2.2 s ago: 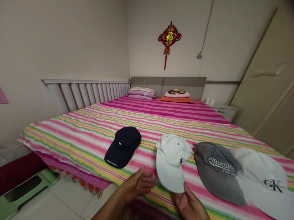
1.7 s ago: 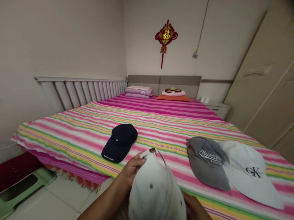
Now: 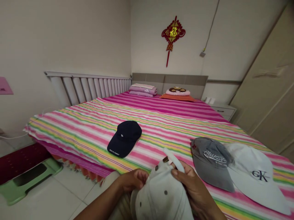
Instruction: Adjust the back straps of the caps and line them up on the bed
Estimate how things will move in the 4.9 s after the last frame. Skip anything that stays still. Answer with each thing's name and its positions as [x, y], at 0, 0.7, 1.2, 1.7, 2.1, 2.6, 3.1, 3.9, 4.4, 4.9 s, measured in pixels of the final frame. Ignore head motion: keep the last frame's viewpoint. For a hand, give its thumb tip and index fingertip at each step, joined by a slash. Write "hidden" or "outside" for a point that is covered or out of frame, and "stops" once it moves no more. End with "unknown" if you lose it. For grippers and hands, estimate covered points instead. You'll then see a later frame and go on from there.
white cap with small dark pony logo: [163, 193] [138, 125] [127, 134] [124, 135] [128, 132] [127, 135] stops
gray Always cap: [213, 162] [213, 162] [213, 162] [213, 162] [213, 162] [198, 155] [165, 177] [171, 211] [164, 211] [169, 212]
left hand: [144, 187]/[150, 184] [121, 124]/[124, 122] [111, 140]/[113, 137] [110, 142]/[111, 141] [124, 146]/[121, 136] [142, 163]/[144, 157] [150, 155]/[154, 156] [169, 185]/[168, 181] [171, 187]/[167, 186] [171, 182]/[171, 187]
right hand: [173, 170]/[170, 165] [187, 171]/[188, 169] [188, 175]/[185, 174] [188, 175]/[187, 175] [214, 185]/[218, 186] [203, 174]/[207, 175] [187, 196]/[189, 208] [174, 183]/[169, 175] [175, 188]/[169, 181] [179, 176]/[177, 184]

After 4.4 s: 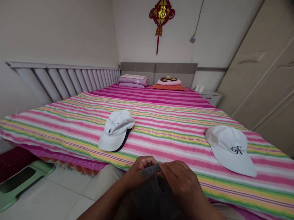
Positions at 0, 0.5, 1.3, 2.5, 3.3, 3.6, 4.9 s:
gray Always cap: [154, 194] [159, 194] [157, 197] [156, 184] [147, 159] [128, 122] [119, 129]
left hand: [160, 172]/[157, 172] [161, 167]/[161, 172] [160, 170]/[158, 174] [147, 153]/[146, 154] [128, 156]/[130, 156] [117, 107]/[117, 101] [118, 136]/[116, 125]
right hand: [164, 172]/[158, 167] [168, 161]/[166, 169] [164, 169]/[159, 169] [166, 173]/[160, 173] [172, 136]/[172, 134] [171, 147]/[173, 145] unknown

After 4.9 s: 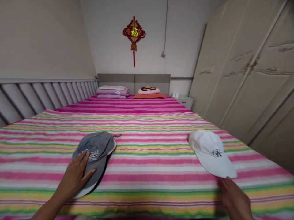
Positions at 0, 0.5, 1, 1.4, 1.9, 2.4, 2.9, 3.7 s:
white CK cap: [211, 152] [185, 147] outside outside outside outside outside [92, 149]
left hand: [94, 168]/[90, 152] [134, 183]/[140, 178] [139, 191]/[143, 184] outside/[150, 206] [145, 213]/[145, 211] [131, 192]/[132, 194] [121, 204]/[128, 202] [69, 136]/[73, 127]

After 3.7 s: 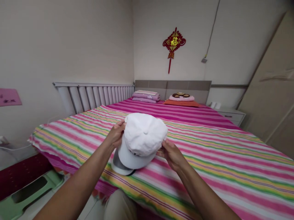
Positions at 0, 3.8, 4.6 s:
white CK cap: [142, 139] [130, 148] [130, 148]
left hand: [129, 125]/[130, 119] [182, 217]/outside [176, 166]/[179, 194]
right hand: [161, 139]/[158, 141] outside [230, 182]/[219, 198]

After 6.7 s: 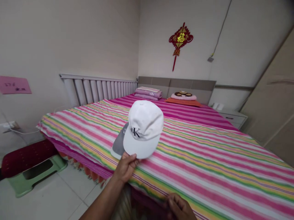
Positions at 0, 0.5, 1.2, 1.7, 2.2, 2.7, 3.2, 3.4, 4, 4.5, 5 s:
white CK cap: [143, 130] [176, 183] [180, 201] outside outside outside outside outside stops
left hand: [137, 156]/[134, 146] [158, 210]/[165, 199] [157, 165]/[162, 170] [163, 183]/[164, 180] [170, 186]/[171, 183] [176, 186]/[173, 179] [174, 192]/[173, 181] [169, 181]/[170, 176] [166, 176]/[167, 174] [166, 177]/[168, 174] [167, 180]/[168, 175]
right hand: [171, 194]/[168, 201] [197, 173]/[184, 168] [214, 209]/[199, 195] outside/[200, 216] [203, 199]/[199, 207] [181, 186]/[184, 192] [179, 181]/[182, 193] [182, 179]/[186, 192] [179, 186]/[187, 199] [179, 187]/[186, 199] [177, 184]/[181, 198]

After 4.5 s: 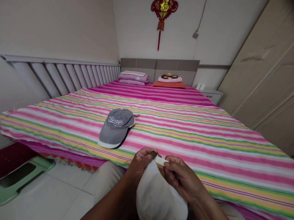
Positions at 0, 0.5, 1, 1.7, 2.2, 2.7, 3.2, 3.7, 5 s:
white CK cap: [158, 194] [158, 195] [159, 196] [159, 195] [160, 197] [160, 199] [161, 198] [161, 201] [175, 187]
left hand: [152, 156]/[154, 153] [154, 158]/[154, 154] [157, 165]/[158, 158] [154, 163]/[155, 157] [157, 167]/[159, 160] [158, 167]/[160, 161] [157, 157]/[161, 159] [160, 165]/[158, 166] [156, 147]/[159, 150]
right hand: [164, 162]/[170, 170] [162, 160]/[166, 171] [161, 160]/[164, 170] [163, 160]/[165, 171] [162, 161]/[166, 171] [163, 163]/[165, 167] [164, 162]/[167, 166] [163, 163]/[166, 167] [200, 167]/[190, 159]

